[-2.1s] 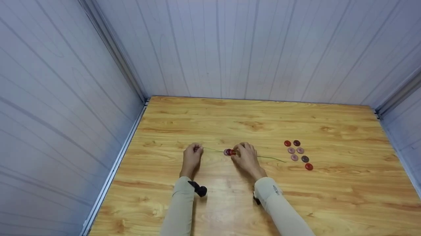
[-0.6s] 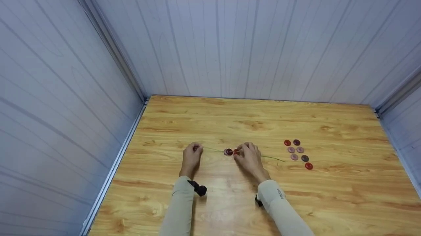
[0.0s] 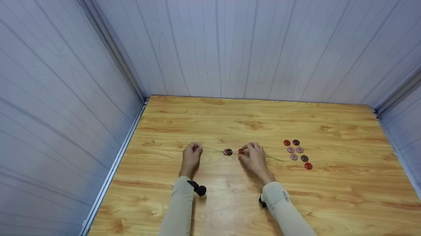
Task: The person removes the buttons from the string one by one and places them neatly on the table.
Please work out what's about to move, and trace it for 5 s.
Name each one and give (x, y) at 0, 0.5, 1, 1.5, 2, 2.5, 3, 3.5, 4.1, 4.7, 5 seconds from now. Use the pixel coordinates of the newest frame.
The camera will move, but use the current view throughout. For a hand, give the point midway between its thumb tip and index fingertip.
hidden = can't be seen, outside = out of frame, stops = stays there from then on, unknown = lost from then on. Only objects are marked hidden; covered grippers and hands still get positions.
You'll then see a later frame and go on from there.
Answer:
red button: (241, 151) (246, 151) (252, 150) (258, 149) (262, 149) (268, 148) (272, 148) (276, 148) (280, 148) (283, 148) (284, 149)
right hand: (238, 151) (243, 150) (249, 149) (255, 149) (260, 148) (265, 148) (269, 148) (273, 148) (277, 148) (280, 148) (281, 149)

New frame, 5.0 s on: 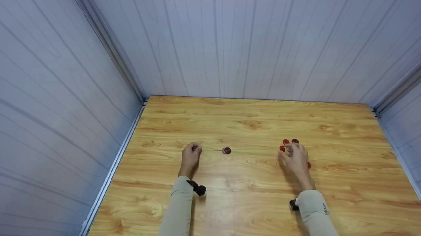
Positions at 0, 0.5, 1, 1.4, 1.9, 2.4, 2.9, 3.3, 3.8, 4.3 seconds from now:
red button: (283, 148) (285, 149) (286, 149) (287, 150) (290, 152) (292, 157) (295, 160) stops
right hand: (279, 148) (282, 149) (283, 149) (284, 150) (287, 151) (291, 157) (292, 160) stops

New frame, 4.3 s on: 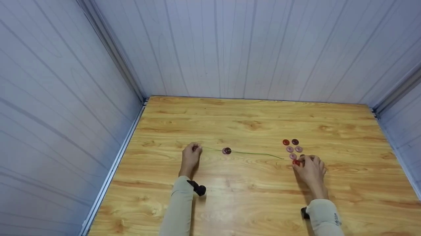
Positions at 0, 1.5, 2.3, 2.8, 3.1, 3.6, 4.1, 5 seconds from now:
thin green string: (241, 153) (241, 153) (241, 153) (241, 152) (241, 152) (236, 152) (220, 150) (220, 151)
right hand: (295, 162) (286, 151) (263, 145) (251, 145) (245, 146) (237, 148) (229, 150) (226, 149)

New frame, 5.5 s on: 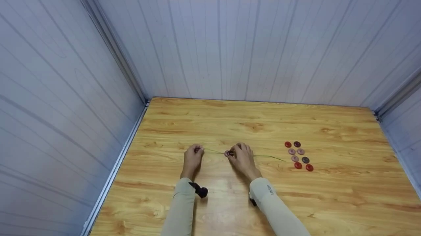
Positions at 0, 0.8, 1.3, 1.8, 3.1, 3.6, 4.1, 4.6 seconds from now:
dark purple button: (230, 153) (234, 152) (238, 152) (243, 152) (254, 153) (257, 153) (260, 153) (264, 152)
thin green string: (222, 153) (224, 152) (233, 153) (237, 154) (243, 154) stops
right hand: (227, 152) (232, 151) (236, 151) (240, 151) (251, 152) (254, 152) (257, 152) (261, 152)

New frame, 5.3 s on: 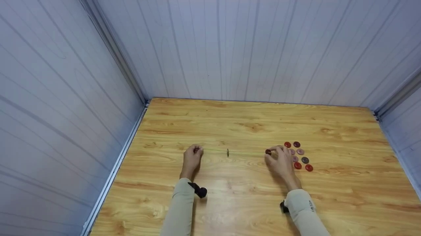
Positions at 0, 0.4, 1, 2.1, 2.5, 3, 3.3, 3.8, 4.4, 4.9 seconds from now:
dark purple button: (268, 151) (270, 152) (274, 152) (280, 151) (282, 151) (285, 151) (286, 151) (288, 151) (291, 152) (294, 153)
right hand: (265, 151) (267, 151) (272, 151) (277, 150) (279, 150) (282, 150) (284, 150) (286, 151) (289, 151) (292, 152)

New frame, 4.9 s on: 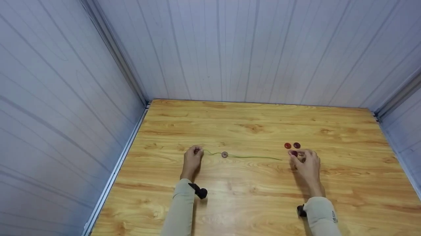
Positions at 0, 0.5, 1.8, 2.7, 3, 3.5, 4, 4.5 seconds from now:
dark purple button: (294, 153) (300, 156) (310, 168) (313, 174) stops
right hand: (292, 153) (298, 154) (308, 166) (311, 172) (311, 173) (311, 173) (312, 173) (313, 169)

